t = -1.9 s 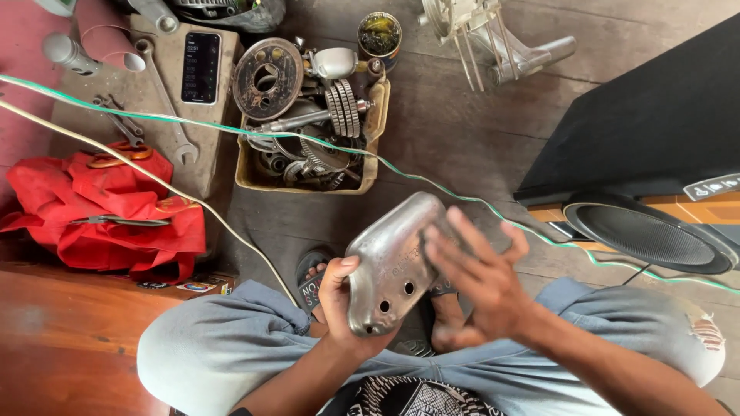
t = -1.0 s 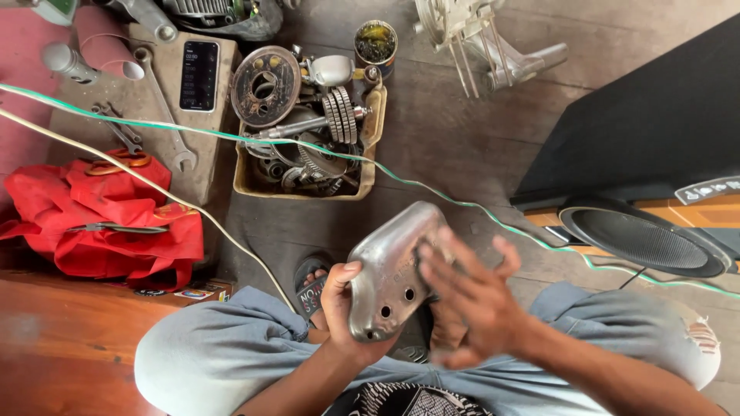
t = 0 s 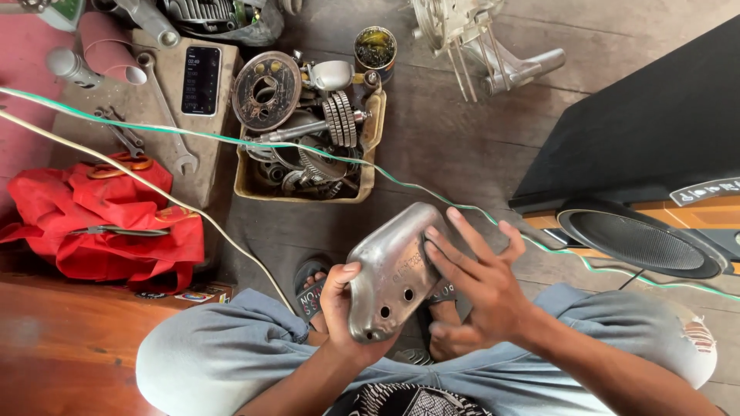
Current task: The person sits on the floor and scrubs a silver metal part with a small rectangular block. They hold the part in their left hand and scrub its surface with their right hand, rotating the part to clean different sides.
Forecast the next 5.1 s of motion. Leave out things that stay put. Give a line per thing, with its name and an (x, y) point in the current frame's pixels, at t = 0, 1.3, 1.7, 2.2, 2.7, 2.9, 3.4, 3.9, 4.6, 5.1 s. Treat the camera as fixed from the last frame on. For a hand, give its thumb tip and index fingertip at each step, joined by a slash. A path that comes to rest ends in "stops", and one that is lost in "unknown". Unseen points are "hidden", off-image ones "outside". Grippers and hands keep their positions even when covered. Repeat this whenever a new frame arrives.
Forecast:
small dark scrubbing block: (431, 244) (428, 248) (420, 267) (422, 267) (425, 264) (442, 238) (435, 244) (433, 240) (425, 258) (429, 253)
left hand: (352, 269)/(391, 246) (356, 269)/(395, 247) (358, 266)/(397, 246) (360, 268)/(401, 249) (363, 271)/(404, 251) (368, 273)/(408, 253) (365, 274)/(408, 252) stops
right hand: (425, 337)/(421, 254) (426, 341)/(420, 259) (427, 345)/(417, 268) (431, 350)/(419, 269) (431, 352)/(423, 269) (433, 343)/(426, 260) (429, 336)/(425, 258) (429, 333)/(425, 254) (428, 340)/(421, 260) (431, 331)/(425, 255)

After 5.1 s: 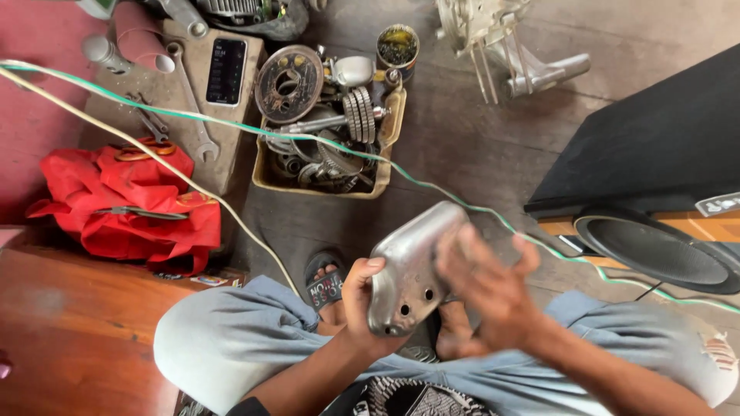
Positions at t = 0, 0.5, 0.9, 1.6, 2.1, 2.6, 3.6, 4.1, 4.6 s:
silver metal cover with holes: (414, 266) (417, 266) (417, 265) (417, 260) (433, 256) (447, 257) (476, 281) (533, 304) (535, 306)
small dark scrubbing block: (444, 251) (444, 257) (454, 250) (459, 240) (462, 256) (470, 258) hidden hidden hidden
left hand: (376, 264)/(422, 244) (379, 264)/(424, 245) (378, 263)/(421, 245) (373, 258)/(419, 237) (386, 251)/(435, 231) (392, 255)/(431, 228) (430, 251)/(476, 243) (476, 279)/(542, 266) (492, 276)/(544, 281)
right hand: (442, 329)/(440, 253) (445, 335)/(442, 259) (447, 350)/(443, 262) (453, 316)/(449, 249) (466, 342)/(458, 259) (483, 342)/(468, 265) (473, 328)/(475, 312) (524, 346)/(528, 353) (527, 332)/(537, 334)

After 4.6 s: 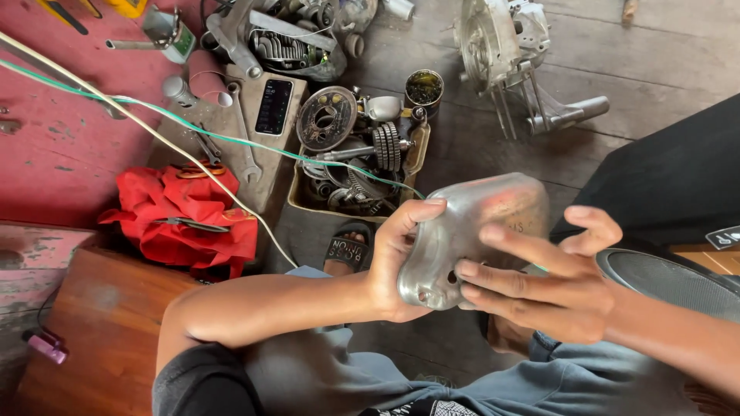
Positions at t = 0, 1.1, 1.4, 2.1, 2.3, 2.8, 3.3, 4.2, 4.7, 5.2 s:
silver metal cover with holes: (472, 236) (468, 225) (471, 218) (466, 211) (463, 206) (459, 200) (462, 208) (458, 220) (456, 209) (465, 223)
small dark scrubbing block: hidden hidden hidden (468, 240) (467, 247) (482, 209) (492, 205) (510, 196) (477, 230) (473, 225)
left hand: (432, 207)/(483, 217) (429, 202)/(477, 199) (425, 199)/(476, 198) (415, 193)/(471, 189) (410, 195)/(454, 187) (430, 237)/(423, 203) (411, 201)/(456, 194) (407, 212)/(453, 208) (411, 207)/(451, 195) (433, 204)/(476, 206)
right hand: (473, 268)/(480, 265) (502, 267)/(524, 215) (493, 285)/(489, 248) (485, 310)/(471, 248) (482, 315)/(466, 249) (497, 323)/(469, 234) (495, 326)/(467, 247) (502, 298)/(499, 216) (492, 327)/(474, 248) (485, 345)/(456, 263)

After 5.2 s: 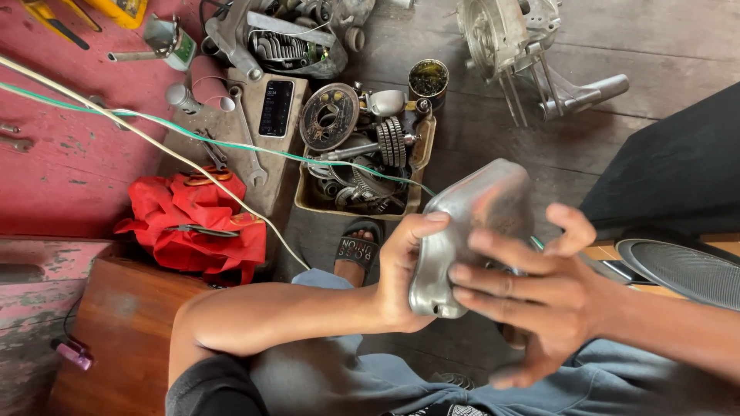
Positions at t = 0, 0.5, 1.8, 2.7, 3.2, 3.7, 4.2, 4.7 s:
silver metal cover with holes: (467, 236) (460, 221) (461, 223) (455, 216) (454, 217) (448, 215) (455, 231) (474, 249)
small dark scrubbing block: (477, 239) (472, 234) (482, 252) (481, 227) (474, 226) (470, 219) (525, 185) (565, 186)
left hand: (432, 218)/(478, 217) (420, 210)/(468, 202) (410, 218)/(465, 201) (407, 226)/(447, 202) (427, 262)/(407, 221) (405, 235)/(424, 206) (405, 241)/(432, 214) (443, 294)/(404, 250)
right hand: (494, 371)/(459, 281) (493, 353)/(459, 265) (506, 348)/(474, 255) (503, 351)/(471, 253) (493, 344)/(468, 241) (495, 345)/(464, 233) (522, 297)/(517, 194) (546, 300)/(549, 189)

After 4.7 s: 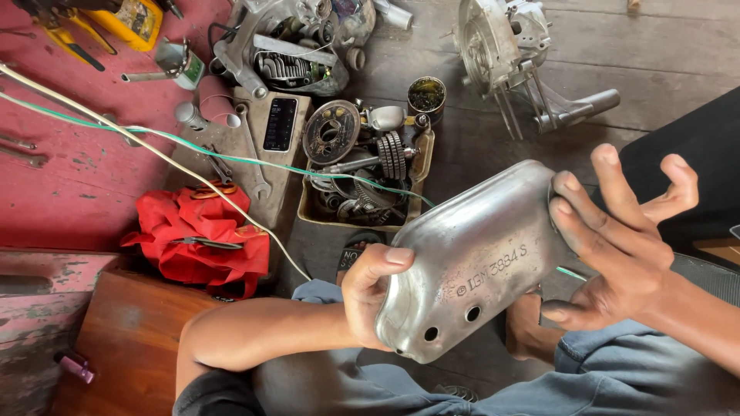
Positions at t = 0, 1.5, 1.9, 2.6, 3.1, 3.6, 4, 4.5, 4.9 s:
silver metal cover with holes: (472, 259) (474, 233) (488, 219) (470, 227) (453, 218) (444, 217) (440, 214) (438, 224) (445, 210)
small dark scrubbing block: (557, 196) hidden hidden hidden (498, 170) (490, 176) (485, 180) (476, 195) (490, 190)
left hand: (443, 303)/(403, 260) (465, 292)/(484, 261) (500, 301)/(523, 225) (438, 213)/(478, 229) (412, 201)/(456, 194) (403, 194)/(448, 189) (401, 194)/(446, 186) (408, 195)/(450, 197) (402, 189)/(452, 184)
right hand: (543, 308)/(543, 200) (511, 329)/(492, 216) (516, 335)/(480, 235) (504, 289)/(497, 195) (503, 292)/(487, 191) (487, 293)/(481, 202) (483, 280)/(478, 199) (495, 289)/(475, 199) (496, 290)/(485, 208)

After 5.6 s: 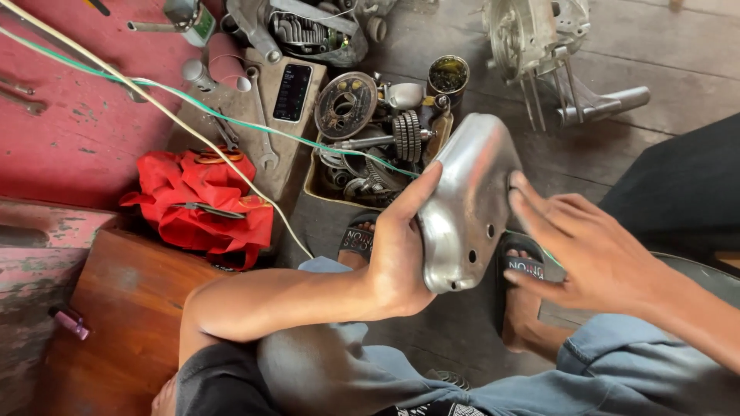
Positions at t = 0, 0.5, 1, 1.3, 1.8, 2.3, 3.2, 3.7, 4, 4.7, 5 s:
silver metal cover with holes: (468, 203) (472, 210) (473, 215) (479, 216) (484, 213) (663, 159) (521, 152) (473, 192) (466, 207) (459, 209) (452, 215)
small dark scrubbing block: (512, 185) (515, 197) (506, 220) (498, 218) (518, 190) outside (560, 168) (489, 206) (505, 193) (501, 201) hidden
left hand: (428, 175)/(471, 176) (428, 180)/(473, 174) (431, 179)/(482, 173) (440, 184)/(480, 184) (448, 178)/(488, 177) (624, 83)/(713, 70) (467, 132)/(507, 130) (429, 173)/(460, 181) (426, 192)/(456, 197) (423, 195)/(452, 204) (415, 203)/(442, 212)
right hand: (517, 283)/(511, 199) (512, 281)/(513, 204) (511, 292)/(518, 221) (510, 294)/(505, 220) (531, 274)/(526, 200) (700, 257)/outside (548, 260)/(567, 176) (481, 262)/(493, 207) (485, 262)/(495, 209) (484, 259)/(491, 218) (477, 265)/(483, 217)

